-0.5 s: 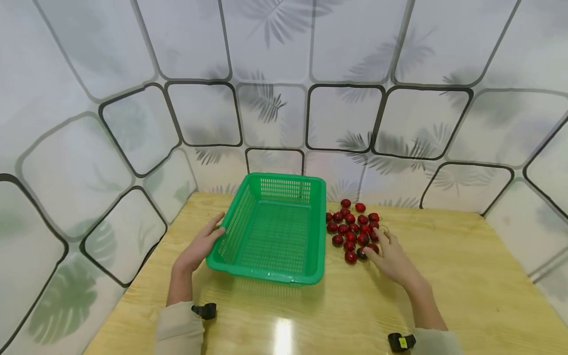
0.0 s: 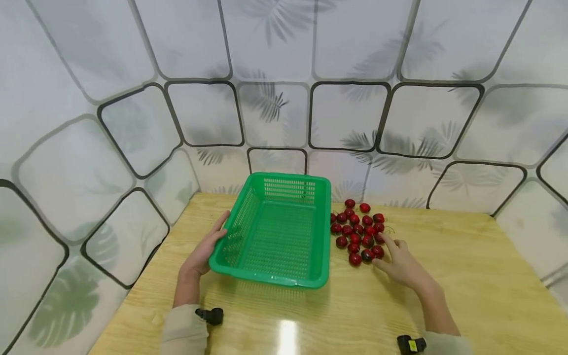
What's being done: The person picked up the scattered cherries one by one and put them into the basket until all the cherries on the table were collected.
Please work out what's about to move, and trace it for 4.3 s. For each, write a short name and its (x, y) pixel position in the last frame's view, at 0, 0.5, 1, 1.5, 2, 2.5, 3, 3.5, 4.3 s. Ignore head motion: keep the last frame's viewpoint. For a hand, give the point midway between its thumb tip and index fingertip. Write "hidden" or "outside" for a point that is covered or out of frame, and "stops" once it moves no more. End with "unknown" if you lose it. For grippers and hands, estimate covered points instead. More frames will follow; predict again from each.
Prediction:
red cherry: (378, 251) (378, 251) (378, 251) (376, 251) (389, 251) (342, 237) (313, 257) (309, 273) (300, 261)
right hand: (374, 246) (376, 261) (368, 268) (373, 267) (381, 253) (354, 247) (327, 260) (310, 264) (308, 264)

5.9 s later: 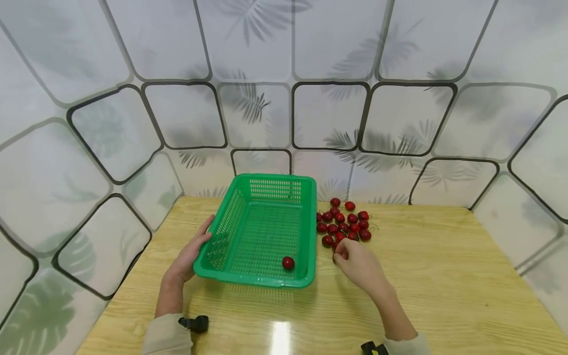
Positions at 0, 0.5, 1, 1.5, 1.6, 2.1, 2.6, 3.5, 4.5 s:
red cherry: (338, 247) (338, 247) (338, 247) (338, 247) (338, 247) (338, 247) (338, 247) (341, 247) (318, 236)
right hand: (335, 255) (357, 261) (354, 265) (356, 260) (357, 255) (349, 252) (345, 253) (346, 249) (326, 242)

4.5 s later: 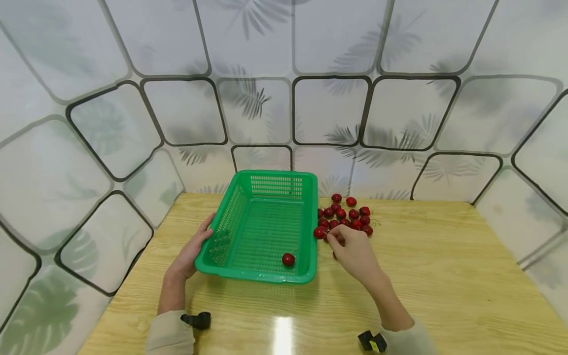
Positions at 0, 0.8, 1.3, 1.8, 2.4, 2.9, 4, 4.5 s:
red cherry: (319, 233) hidden hidden hidden (284, 271) stops
right hand: (327, 238) (291, 258) (297, 263) (296, 261) (288, 258) (290, 247) (337, 228) (355, 232)

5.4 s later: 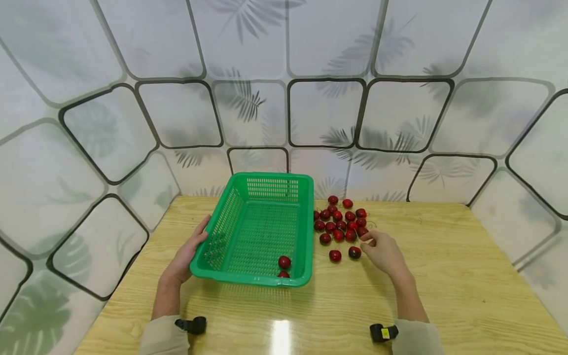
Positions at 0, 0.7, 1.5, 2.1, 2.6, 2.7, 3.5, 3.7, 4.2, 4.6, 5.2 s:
dark red cherry: (354, 252) (354, 252) (354, 252) (352, 252) (351, 237) (350, 234) (278, 243) (270, 247) (267, 269) (270, 269) (272, 270)
right hand: (360, 243) (355, 242) (363, 252) (365, 254) (361, 244) (358, 242) (292, 245) (283, 248) (283, 257) stops

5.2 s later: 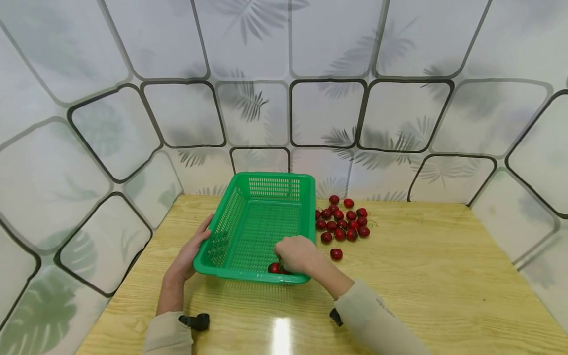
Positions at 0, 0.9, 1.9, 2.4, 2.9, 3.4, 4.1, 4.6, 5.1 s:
red cherry: (336, 253) (336, 253) (336, 253) (336, 253) (336, 253) (336, 253) (337, 240) (316, 221) (289, 236)
right hand: (284, 259) (274, 235) (297, 215) (344, 217) (342, 239) (341, 244) (340, 232) (320, 215) (291, 227)

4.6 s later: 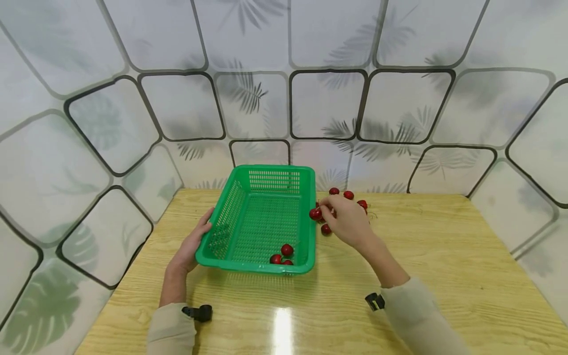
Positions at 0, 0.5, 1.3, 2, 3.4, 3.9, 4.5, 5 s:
red cherry: (316, 214) (289, 229) (277, 244) (283, 252) stops
right hand: (320, 208) (291, 220) (289, 236) (292, 241) (285, 234) (289, 211) (362, 198) (375, 213)

